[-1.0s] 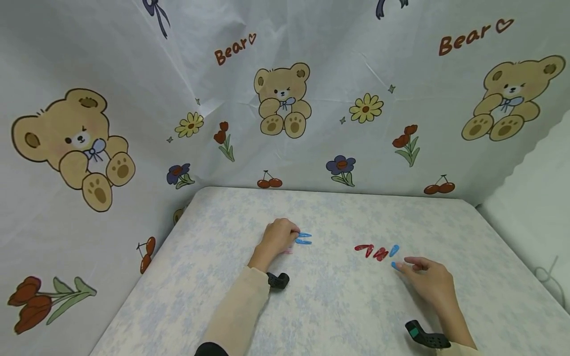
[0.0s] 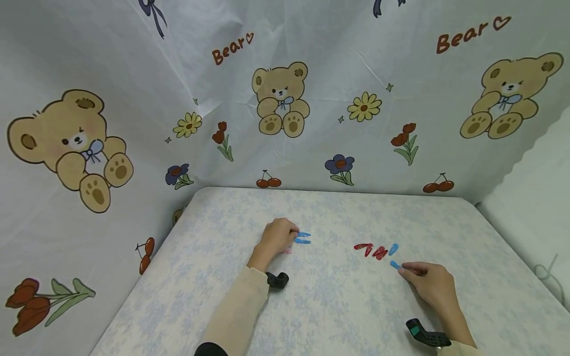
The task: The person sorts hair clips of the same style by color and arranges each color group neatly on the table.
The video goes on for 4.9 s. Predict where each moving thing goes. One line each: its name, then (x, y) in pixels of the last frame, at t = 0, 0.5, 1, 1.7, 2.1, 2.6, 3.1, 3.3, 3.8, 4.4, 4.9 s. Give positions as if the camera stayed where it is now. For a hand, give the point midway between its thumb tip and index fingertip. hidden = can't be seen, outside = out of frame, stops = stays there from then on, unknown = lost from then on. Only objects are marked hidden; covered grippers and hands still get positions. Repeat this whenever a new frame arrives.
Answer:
blue snap hair clip: (396, 266) (397, 266) (397, 266) (397, 267) (396, 268) (394, 272) (393, 272) (392, 270) (389, 262) (379, 251) (367, 247)
right hand: (409, 270) (410, 272) (409, 272) (409, 273) (408, 273) (406, 275) (405, 274) (404, 273) (399, 266) (387, 255) (377, 251)

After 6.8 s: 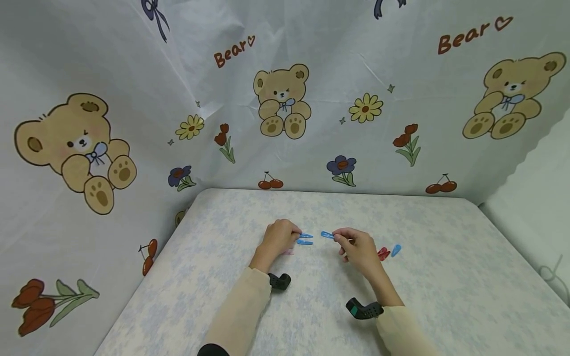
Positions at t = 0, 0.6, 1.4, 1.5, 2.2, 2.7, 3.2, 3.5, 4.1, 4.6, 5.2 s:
blue snap hair clip: (328, 235) (315, 236) (312, 237) (311, 238) (305, 242) stops
right hand: (338, 237) (325, 237) (322, 239) (322, 239) (316, 244) (313, 247) stops

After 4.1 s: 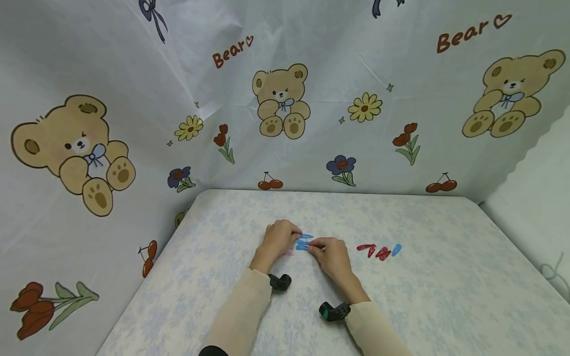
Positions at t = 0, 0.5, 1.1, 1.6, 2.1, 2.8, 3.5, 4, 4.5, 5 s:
right hand: (312, 247) (312, 248) (312, 248) (313, 247) (314, 246) (318, 236) (335, 225) (350, 219) (364, 216) (380, 216)

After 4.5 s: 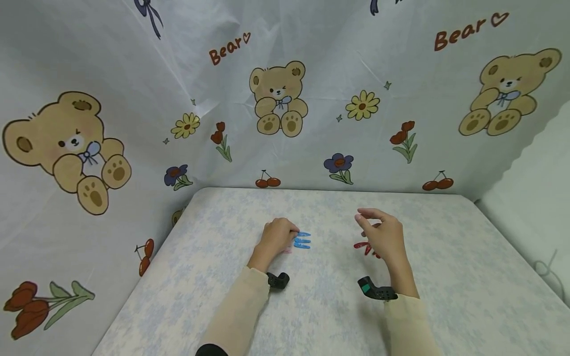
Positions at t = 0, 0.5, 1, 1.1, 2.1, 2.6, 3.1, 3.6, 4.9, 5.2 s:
right hand: (362, 214) (377, 215) (398, 219) (402, 220) (406, 239) (402, 246) stops

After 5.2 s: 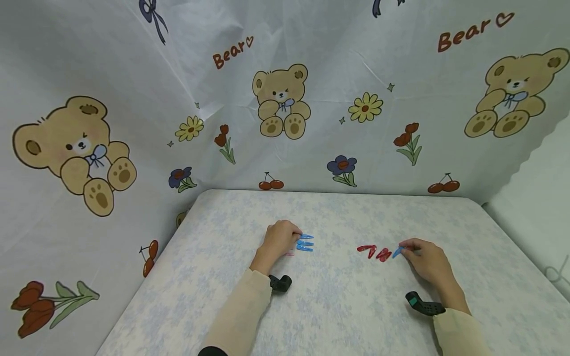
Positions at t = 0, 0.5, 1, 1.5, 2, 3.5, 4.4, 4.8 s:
blue snap hair clip: (397, 252) (397, 252) (396, 251) (397, 250) (395, 246) (374, 233) (351, 231) (337, 237)
right hand: (406, 250) (406, 250) (407, 250) (408, 248) (406, 244) (386, 232) (362, 232) (349, 237)

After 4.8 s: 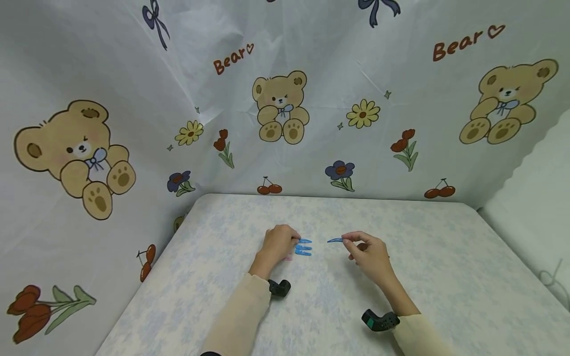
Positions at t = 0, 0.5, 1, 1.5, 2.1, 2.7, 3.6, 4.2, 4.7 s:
blue snap hair clip: (336, 240) (329, 244) (318, 244) (309, 247) (303, 254) (303, 258) stops
right hand: (347, 240) (338, 244) (328, 247) (319, 249) (313, 255) stops

